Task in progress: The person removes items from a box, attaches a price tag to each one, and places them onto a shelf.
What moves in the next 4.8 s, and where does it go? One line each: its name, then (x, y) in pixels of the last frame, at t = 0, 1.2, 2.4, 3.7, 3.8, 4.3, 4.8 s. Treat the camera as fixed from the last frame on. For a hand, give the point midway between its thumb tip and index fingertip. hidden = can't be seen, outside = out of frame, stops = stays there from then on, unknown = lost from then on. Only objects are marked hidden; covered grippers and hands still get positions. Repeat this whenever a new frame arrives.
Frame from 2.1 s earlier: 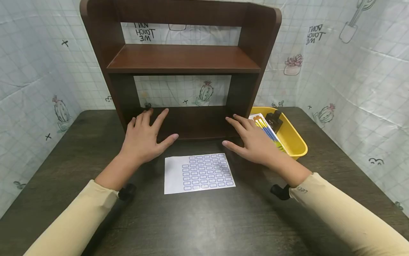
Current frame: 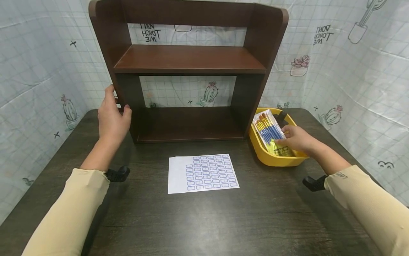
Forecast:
pack of artist paintbrushes: (270, 133) (273, 118) (224, 148) (215, 160) (214, 160) (213, 164) (214, 170)
white sheet of blue-bordered labels: (203, 174) (203, 174) (203, 174) (198, 172) (196, 168) (179, 133) (184, 127)
left hand: (129, 95) (130, 95) (166, 116) (190, 158) (188, 154) (171, 122) (171, 118)
right hand: (283, 139) (281, 128) (234, 154) (223, 162) (223, 163) (222, 168) (225, 174)

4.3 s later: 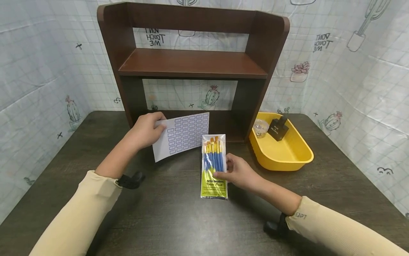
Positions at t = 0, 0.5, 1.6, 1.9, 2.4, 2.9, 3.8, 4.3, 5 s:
pack of artist paintbrushes: (214, 166) (215, 172) (218, 174) stops
white sheet of blue-bordered labels: (181, 135) (187, 129) (209, 135) (212, 128) (209, 134) (212, 141) (211, 144) (210, 142) (204, 140)
left hand: (173, 124) (174, 120) (195, 126) (198, 123) (204, 128) (213, 133) (207, 129) (207, 128) (193, 126)
right hand: (223, 170) (226, 177) (226, 151) (227, 146) (224, 141) (219, 132) (216, 136) (215, 135) (221, 133)

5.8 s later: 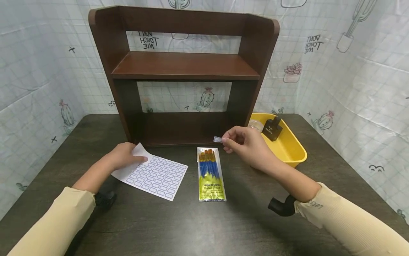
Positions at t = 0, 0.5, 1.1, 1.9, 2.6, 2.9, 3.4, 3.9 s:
small price tag sticker: (218, 139) (219, 140) (218, 142) (213, 145) (212, 158) (212, 164) stops
left hand: (149, 152) (146, 153) (193, 159) (206, 158) (210, 160) (208, 161) (207, 159) (205, 159)
right hand: (229, 143) (230, 143) (229, 145) (225, 148) (224, 161) (222, 166) (222, 165) (222, 159)

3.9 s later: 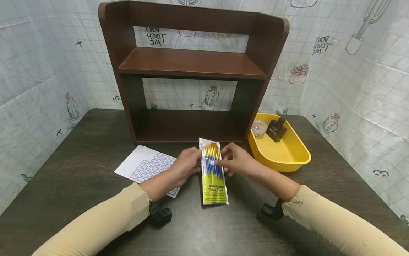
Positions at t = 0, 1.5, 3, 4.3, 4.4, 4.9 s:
pack of artist paintbrushes: (213, 172) (209, 165) (209, 164) (209, 61) (209, 53) (203, 44)
small price tag sticker: (213, 162) (208, 155) (208, 156) (208, 50) (209, 43) (203, 34)
left hand: (209, 158) (208, 154) (136, 98) (135, 101) stops
right hand: (225, 158) (223, 179) (222, 179) (224, 85) (224, 76) (218, 61)

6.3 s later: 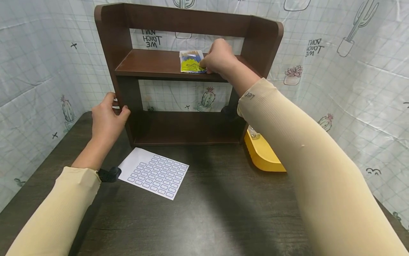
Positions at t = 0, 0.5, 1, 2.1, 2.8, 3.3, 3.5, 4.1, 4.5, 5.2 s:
black perfume bottle: (271, 130) (271, 130) (271, 130) (271, 130) (270, 130) (271, 131) (270, 129) (276, 120) (268, 123) (228, 155)
right hand: (210, 66) (212, 66) (228, 90) (287, 121) (280, 127) (281, 129) (281, 127) (286, 114) (279, 119) (237, 151)

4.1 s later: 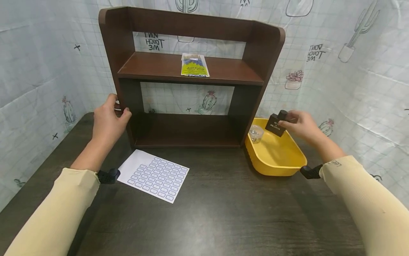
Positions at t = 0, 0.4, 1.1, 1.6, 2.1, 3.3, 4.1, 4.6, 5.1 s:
white sheet of blue-bordered labels: (153, 175) (153, 175) (153, 175) (153, 175) (153, 175) (152, 175) (155, 173) (167, 137) (191, 125)
black perfume bottle: (277, 124) (269, 127) (228, 158) (214, 166) stops
left hand: (132, 105) (132, 105) (133, 105) (132, 105) (132, 105) (138, 163) (147, 153) (153, 126) (173, 121)
right hand: (287, 118) (280, 123) (238, 154) (222, 161) (221, 161) (222, 164) (222, 164) (225, 142) (228, 134)

